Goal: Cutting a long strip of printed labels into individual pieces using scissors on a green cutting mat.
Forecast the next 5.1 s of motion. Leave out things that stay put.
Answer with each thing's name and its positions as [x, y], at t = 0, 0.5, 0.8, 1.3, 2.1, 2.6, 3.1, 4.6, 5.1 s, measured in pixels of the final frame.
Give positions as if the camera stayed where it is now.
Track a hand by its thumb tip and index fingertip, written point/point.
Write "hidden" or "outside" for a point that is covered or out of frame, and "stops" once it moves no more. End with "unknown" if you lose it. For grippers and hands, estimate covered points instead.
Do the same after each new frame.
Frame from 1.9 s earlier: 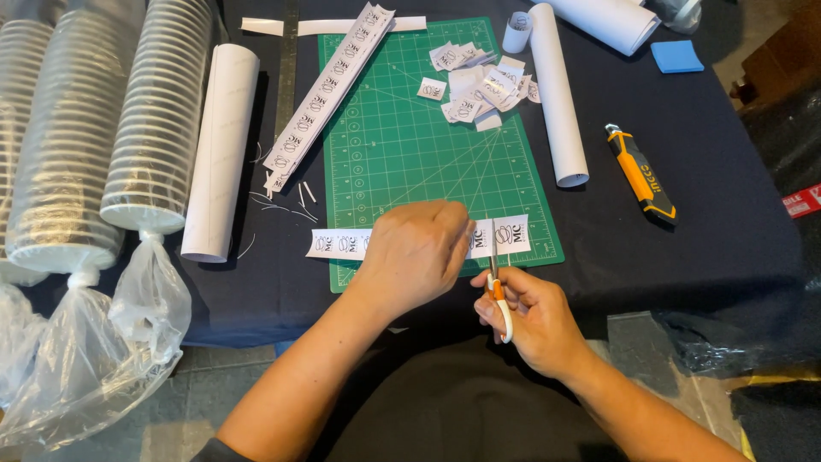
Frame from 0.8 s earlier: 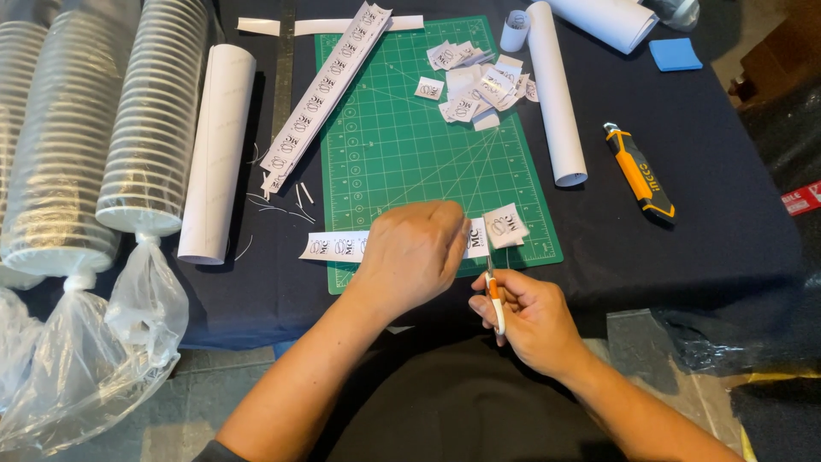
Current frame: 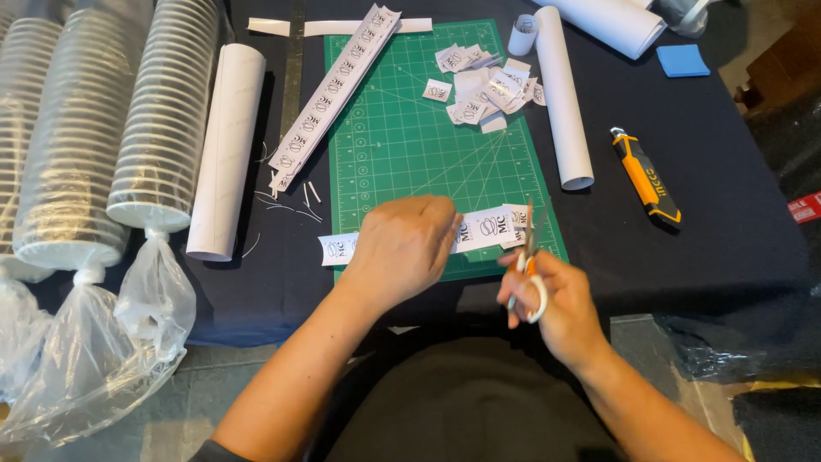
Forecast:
orange and white scissors: [529, 262] [494, 290] [493, 288] [491, 287] [520, 263] [525, 262] [489, 295] [487, 292] [500, 282]
printed label strip: [417, 239] [426, 247] [426, 247] [426, 246] [411, 251] [430, 244] [434, 248] [436, 246] [421, 252]
left hand: [452, 216]/[436, 236] [462, 225]/[448, 246] [460, 227]/[450, 246] [461, 223]/[449, 245] [469, 231]/[454, 247] [458, 223]/[442, 238] [457, 234]/[446, 244] [458, 236]/[446, 245] [464, 236]/[449, 248]
right hand: [509, 276]/[501, 265] [475, 313]/[473, 293] [475, 311]/[473, 293] [475, 309]/[476, 293] [495, 281]/[494, 260] [504, 274]/[499, 279] [472, 318]/[467, 298] [470, 313]/[469, 301] [481, 301]/[480, 283]

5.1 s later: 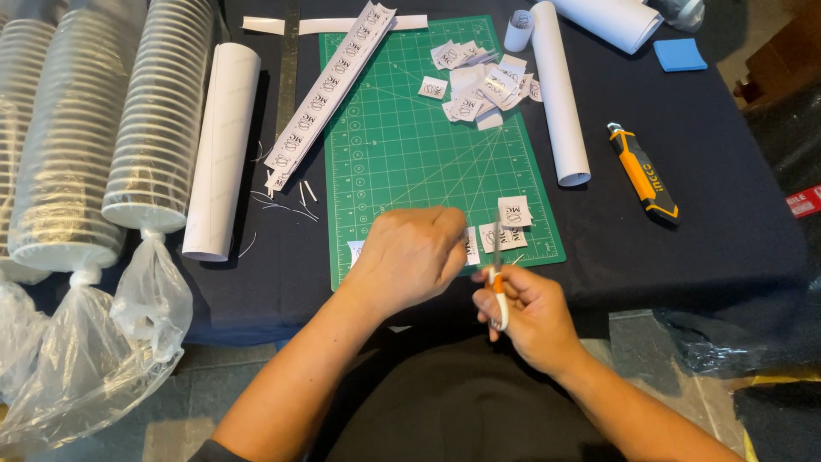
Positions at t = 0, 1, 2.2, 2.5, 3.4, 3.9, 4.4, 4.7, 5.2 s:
orange and white scissors: [498, 278] [492, 293] [486, 290] [487, 290] [547, 237] [488, 295] stops
printed label strip: [417, 249] [475, 244] stops
right hand: [478, 298]/[477, 280] [475, 316]/[469, 295] [470, 310]/[468, 298] [470, 309]/[468, 299] [512, 248]/[523, 226] [473, 321]/[466, 300] stops

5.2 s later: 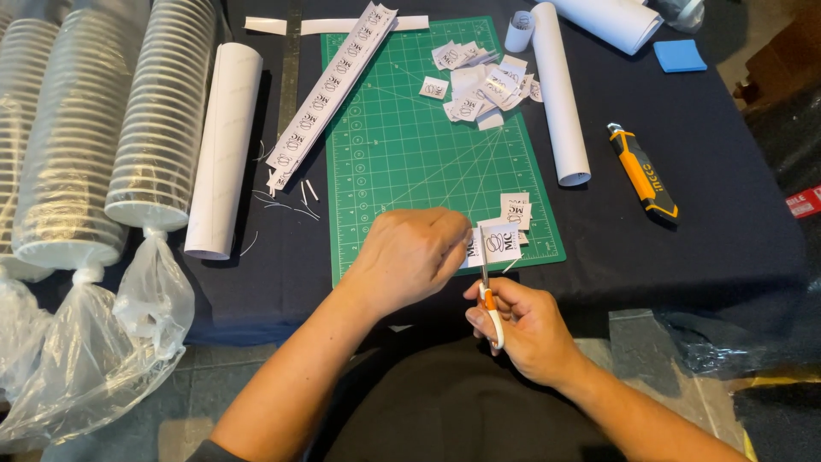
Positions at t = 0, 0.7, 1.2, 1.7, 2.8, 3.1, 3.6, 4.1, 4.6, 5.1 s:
orange and white scissors: [488, 293] [505, 274] [533, 228] [481, 285] [476, 285] [476, 285] [476, 285] [503, 261] [508, 257] [502, 263]
printed label strip: [480, 245] [472, 249] [469, 234] [467, 237] [467, 236] [467, 236] [465, 238] [451, 246] [460, 281] [457, 266]
left hand: [459, 235]/[450, 244] [465, 235]/[451, 249] [446, 237]/[447, 255] [452, 239]/[449, 261] [452, 237]/[456, 253] [453, 236]/[457, 254] [454, 240]/[459, 256] [455, 244]/[455, 250] [458, 284]/[465, 279] [471, 263]/[468, 262]
right hand: [470, 316]/[467, 302] [482, 295]/[481, 273] [498, 239]/[511, 218] [463, 307]/[459, 285] [459, 306]/[459, 289] [459, 305]/[460, 290] [460, 306]/[460, 291] [478, 277]/[480, 260] [472, 274]/[486, 242] [468, 279]/[481, 251]

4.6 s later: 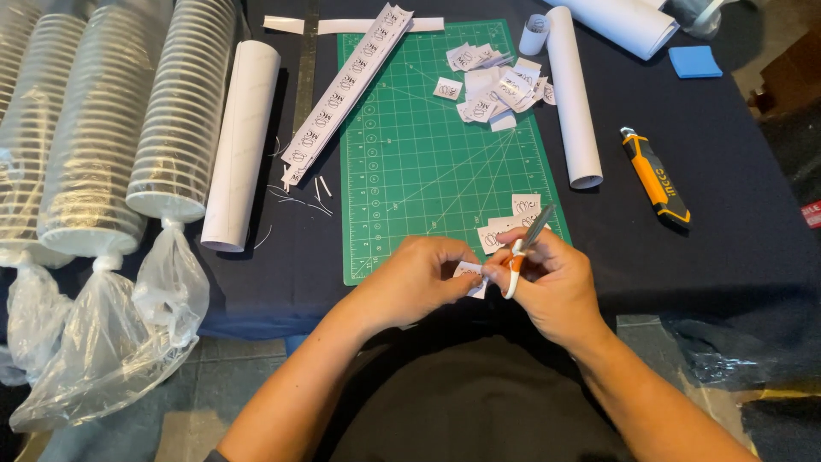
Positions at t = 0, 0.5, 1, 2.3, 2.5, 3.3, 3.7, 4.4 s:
orange and white scissors: [520, 255] [513, 262] [524, 247] [486, 289] [487, 289] [489, 287] [484, 285] [562, 232]
printed label strip: [471, 278] [468, 263] [469, 245] [464, 241] [464, 241] [469, 251] [462, 248] [456, 238]
left hand: [469, 280]/[476, 276] [482, 261]/[479, 259] [473, 239]/[473, 247] [467, 236]/[463, 245] [467, 234]/[464, 245] [484, 247]/[481, 258] [469, 242]/[464, 255] [462, 235]/[454, 239]
right hand: [483, 271]/[498, 240] [478, 277]/[492, 249] [488, 263]/[499, 237] [468, 311]/[464, 290] [467, 310]/[464, 291] [468, 308]/[468, 292] [465, 305]/[467, 292] [531, 249]/[535, 231]

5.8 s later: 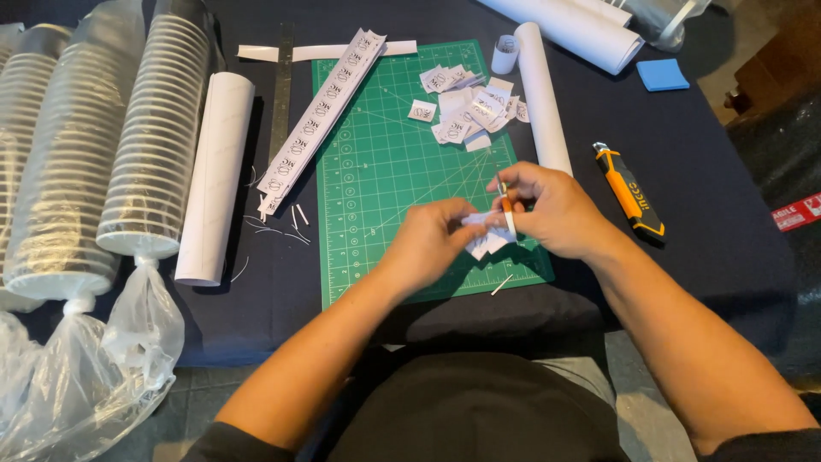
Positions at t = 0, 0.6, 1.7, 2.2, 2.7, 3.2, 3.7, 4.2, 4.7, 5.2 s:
orange and white scissors: [507, 205] [589, 100] [565, 106] [551, 113] [545, 110] [520, 142] [538, 181] [535, 208] [544, 219] [480, 213]
printed label strip: [322, 115] [322, 115] [322, 115] [324, 94] [328, 66] [407, 235] [337, 212] [398, 229] [407, 210] [395, 219]
small bunch of cut labels: [491, 236] [460, 91] [456, 111] stops
left hand: [484, 235]/[481, 223] [483, 106]/[459, 77] [318, 204]/[318, 206] [312, 126]/[289, 122] [291, 113]/[292, 104] [367, 250]/[368, 253] [299, 232]/[294, 223] [399, 228]/[386, 230] [490, 197]/[479, 202] [478, 195]/[462, 220]
right hand: [488, 226]/[489, 189] [557, 99]/[581, 83] [539, 112]/[558, 93] [531, 121]/[550, 98] [524, 121]/[539, 98] [499, 166]/[504, 137] [513, 204]/[518, 177] [501, 216]/[518, 197] [511, 241]/[524, 213] [486, 250]/[485, 215]

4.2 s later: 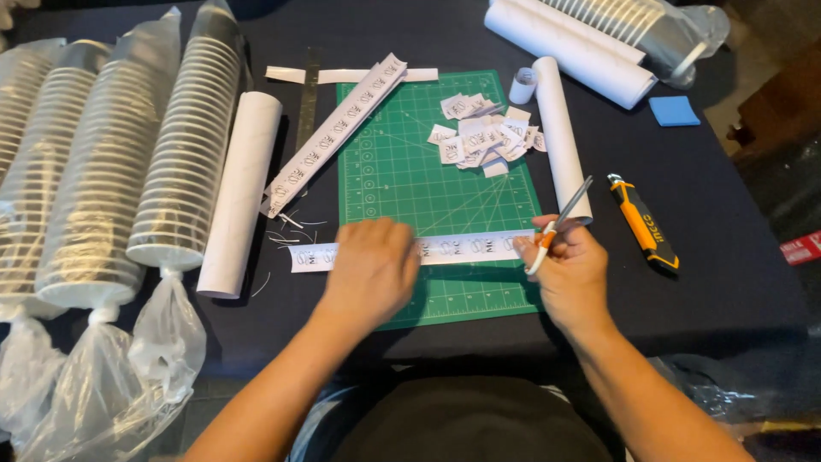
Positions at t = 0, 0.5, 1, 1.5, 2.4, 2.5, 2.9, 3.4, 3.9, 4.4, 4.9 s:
orange and white scissors: [549, 235] [557, 246] [495, 238] [536, 294] [521, 288] [520, 287] [520, 287] [518, 287] [519, 287] [518, 287] [533, 287]
printed label strip: [417, 252] [427, 233] [415, 241] [392, 233] [400, 229] stops
left hand: [417, 250]/[404, 251] [509, 224]/[496, 228] [497, 222]/[479, 245] [492, 218]/[468, 230] [484, 217]/[464, 237] [484, 217]/[464, 238] [481, 217]/[464, 240] [481, 217]/[461, 242] [484, 219]/[464, 246] [481, 218]/[464, 247] [463, 234]/[459, 236]
right hand: [516, 241]/[532, 224] [525, 267]/[537, 240] [500, 275]/[500, 240] [518, 314]/[514, 286] [505, 309]/[500, 282] [505, 308]/[500, 281] [505, 304]/[499, 280] [501, 308]/[499, 283] [502, 306]/[501, 281] [502, 306]/[502, 287] [522, 301]/[507, 293]

